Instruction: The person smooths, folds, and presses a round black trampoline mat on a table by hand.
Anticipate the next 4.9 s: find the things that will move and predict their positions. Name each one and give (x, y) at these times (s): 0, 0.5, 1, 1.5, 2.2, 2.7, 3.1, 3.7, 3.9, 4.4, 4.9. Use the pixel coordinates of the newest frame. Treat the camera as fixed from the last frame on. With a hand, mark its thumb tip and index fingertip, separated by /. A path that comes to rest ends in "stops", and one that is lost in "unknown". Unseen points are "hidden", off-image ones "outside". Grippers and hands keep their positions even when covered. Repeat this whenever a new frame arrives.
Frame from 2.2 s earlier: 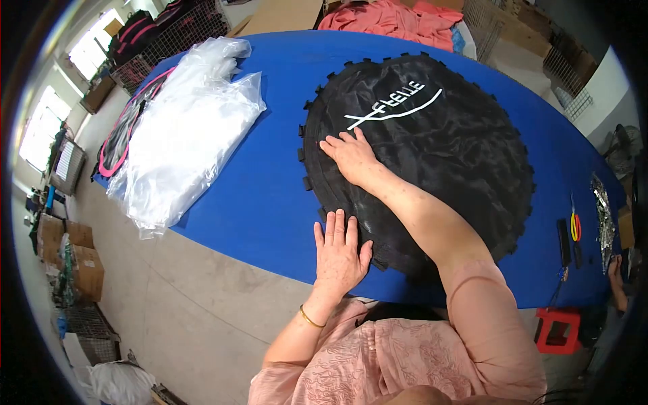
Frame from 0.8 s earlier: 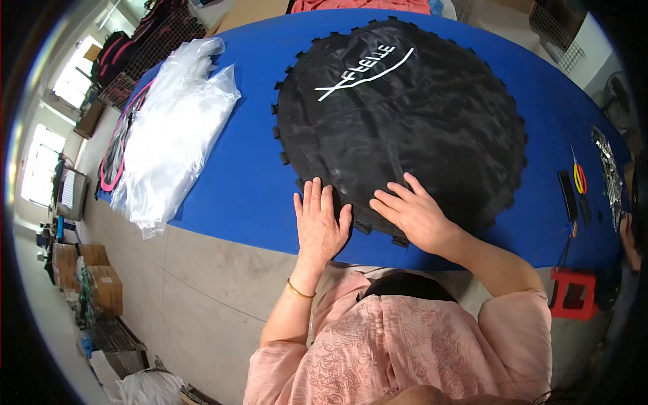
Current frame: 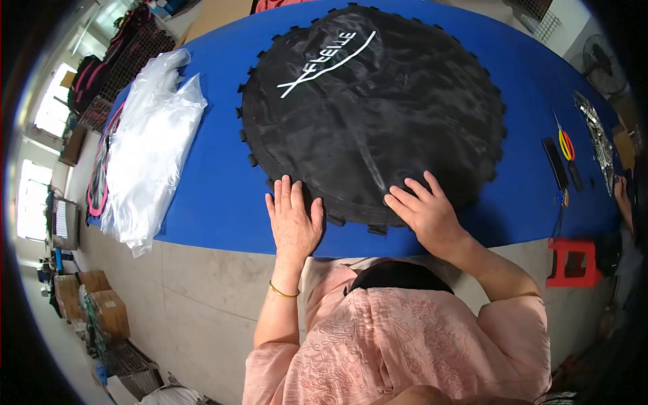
left hand: (318, 200)/(296, 181) (308, 201)/(297, 184) (186, 391)/(153, 346) outside outside outside unknown
right hand: (405, 212)/(388, 196) (401, 201)/(380, 183) (396, 204)/(388, 193) (505, 377)/(491, 375) unknown

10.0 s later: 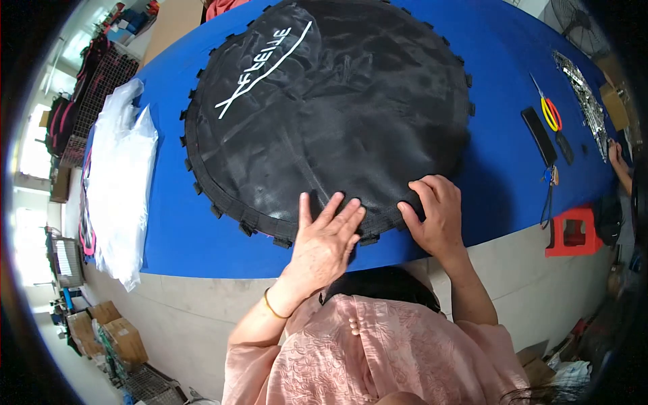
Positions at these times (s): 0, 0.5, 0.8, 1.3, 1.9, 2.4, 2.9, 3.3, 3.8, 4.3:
small black plastic ring: hidden (270, 212) (323, 204) hidden hidden hidden hidden hidden hidden hidden
left hand: (355, 236)/(361, 210) (315, 234)/(316, 209) (364, 232)/(368, 207) (366, 230)/(369, 204) (351, 234)/(362, 206) (347, 232)/(369, 206) (350, 230)/(370, 204) (341, 231)/(360, 208) (336, 232)/(354, 207) (327, 220)/(345, 194)

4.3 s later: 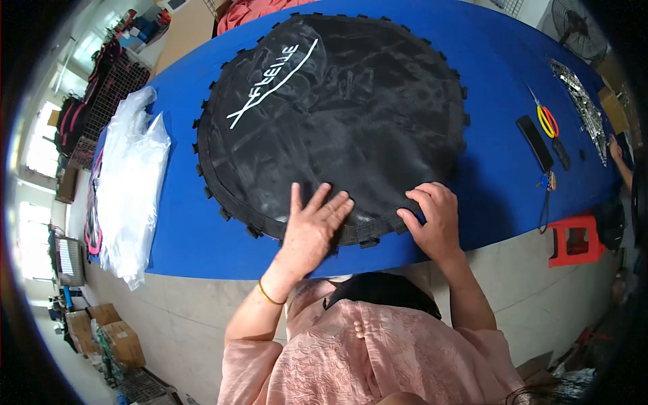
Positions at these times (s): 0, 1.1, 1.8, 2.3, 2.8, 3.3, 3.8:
left hand: (331, 224)/(347, 200) (318, 238)/(334, 210) (258, 221)/(271, 191) (246, 224)/(254, 190) (262, 217)/(268, 192) (262, 207)/(268, 179) (266, 211)/(274, 183)
right hand: (404, 211)/(411, 195) (390, 219)/(392, 204) (381, 233)/(383, 207) (397, 230)/(386, 217) (418, 191)/(415, 175) (412, 189)/(411, 172) (412, 188)/(410, 173)

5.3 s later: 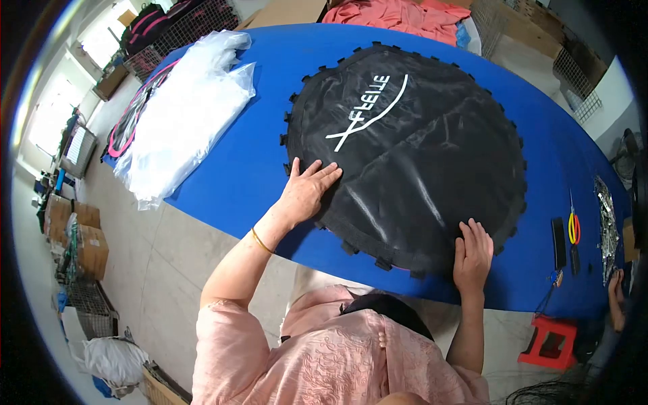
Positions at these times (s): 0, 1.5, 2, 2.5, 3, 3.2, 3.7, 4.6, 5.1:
left hand: (312, 192)/(338, 169) (308, 197)/(339, 172) (309, 195)/(338, 172) (310, 195)/(339, 171) (326, 191)/(344, 170) (329, 190)/(346, 171) (331, 187)/(348, 170) unknown
right hand: (460, 240)/(464, 226) (275, 370)/(272, 372) (269, 366)/(263, 370) (275, 377)/(270, 379) (291, 371)/(294, 370) (287, 349)/(281, 351) (325, 399)/(290, 393) (272, 367)/(276, 372) (278, 376)/(283, 380)

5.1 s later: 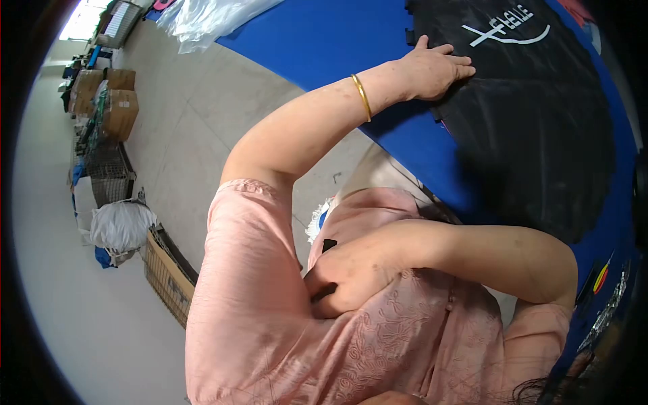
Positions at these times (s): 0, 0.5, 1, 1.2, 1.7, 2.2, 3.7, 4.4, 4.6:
left hand: (446, 81)/(472, 72) (432, 79)/(470, 69) (432, 78)/(467, 66) (441, 77)/(474, 67) (498, 93)/(525, 91) (524, 110)/(540, 106) (489, 127)/(522, 129) (485, 124)/(520, 123) (486, 125)/(519, 124)
right hand: (322, 302)/(319, 301) (320, 320)/(311, 312) (372, 268)/(363, 250) (506, 195)/(501, 175) (550, 221)/(558, 207) (549, 219)/(556, 204) (549, 217)/(557, 205) (467, 352)/(457, 349) (487, 355)/(480, 346)

